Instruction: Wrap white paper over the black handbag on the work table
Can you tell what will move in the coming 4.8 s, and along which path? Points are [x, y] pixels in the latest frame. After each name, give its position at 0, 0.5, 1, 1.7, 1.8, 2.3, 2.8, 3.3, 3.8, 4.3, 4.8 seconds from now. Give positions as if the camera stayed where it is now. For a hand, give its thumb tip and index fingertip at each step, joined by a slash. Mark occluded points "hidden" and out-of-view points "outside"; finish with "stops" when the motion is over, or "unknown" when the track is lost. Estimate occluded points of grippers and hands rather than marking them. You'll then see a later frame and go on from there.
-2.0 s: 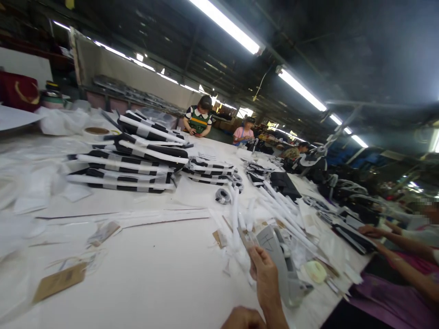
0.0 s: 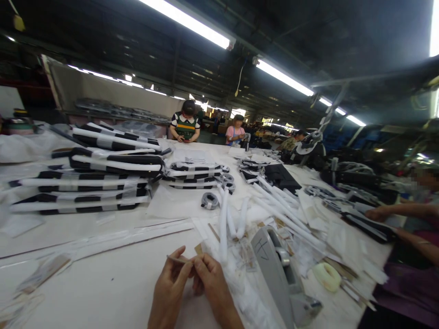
brown and white cardboard strips: [182, 262] [187, 257] [191, 271] [196, 265] [196, 264] [193, 269] [195, 266] [195, 274] [194, 283] [193, 269] [193, 269]
left hand: [192, 259]/[185, 254] [191, 263]/[182, 250] [189, 263]/[190, 264] [189, 260]/[193, 255] [191, 260]/[192, 256] [189, 260]/[189, 253] [188, 259]/[189, 253] [187, 258]/[190, 253] [185, 256]/[184, 258] [185, 259]/[184, 247] [188, 255]/[186, 249]
right hand: [197, 257]/[192, 269] [193, 261]/[188, 264] [197, 259]/[196, 276] [197, 260]/[195, 262] [196, 261]/[195, 264] [192, 268]/[193, 271] [190, 271]/[193, 267] [192, 267]/[194, 265] [197, 263]/[198, 264] [185, 282]/[189, 262] [185, 277]/[185, 263]

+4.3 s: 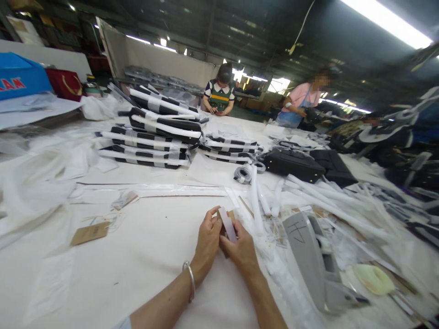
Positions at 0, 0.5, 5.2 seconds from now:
black handbag with gold clasp: [293, 165] [293, 165] [311, 87]
left hand: [222, 218]/[219, 209] [224, 216]/[220, 210] [205, 139]/[229, 154]
right hand: [219, 235]/[223, 222] [221, 232]/[221, 221] [309, 170]/[293, 165]

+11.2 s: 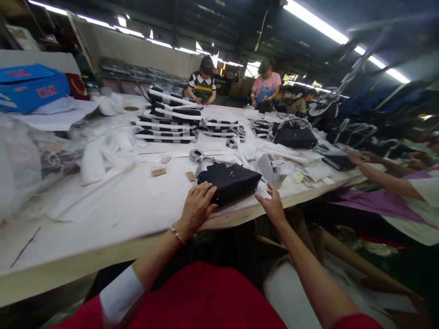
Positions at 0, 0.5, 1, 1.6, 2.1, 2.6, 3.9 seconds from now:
black handbag with gold clasp: [230, 183] [223, 181] [209, 187] [206, 187] [203, 188] [204, 188] [208, 189]
left hand: [214, 204]/[217, 189] [206, 196]/[206, 183] [203, 200]/[205, 181] [205, 206]/[206, 192] [203, 203]/[206, 195] [201, 201]/[208, 193] [190, 208]/[197, 195]
right hand: [257, 193]/[267, 184] [244, 183]/[250, 171] [223, 181]/[222, 173] [207, 186]/[206, 186] [214, 198]/[212, 183] unknown

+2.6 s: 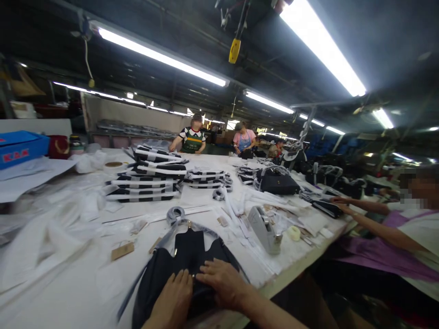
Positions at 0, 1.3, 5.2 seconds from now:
black handbag with gold clasp: [187, 272] [191, 276] [202, 273]
left hand: [182, 299]/[192, 278] [162, 322]/[175, 290] [208, 328]/[210, 290]

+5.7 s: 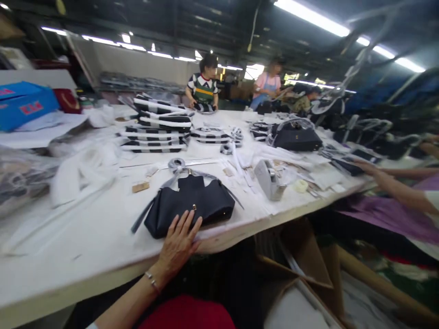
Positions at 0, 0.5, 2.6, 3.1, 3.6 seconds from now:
black handbag with gold clasp: [190, 207] [188, 207] hidden hidden [174, 224]
white paper sheet: [279, 274] [238, 170] hidden hidden [199, 199]
brown hang tag with string: [141, 186] [141, 186] [136, 175] [165, 131] [179, 137]

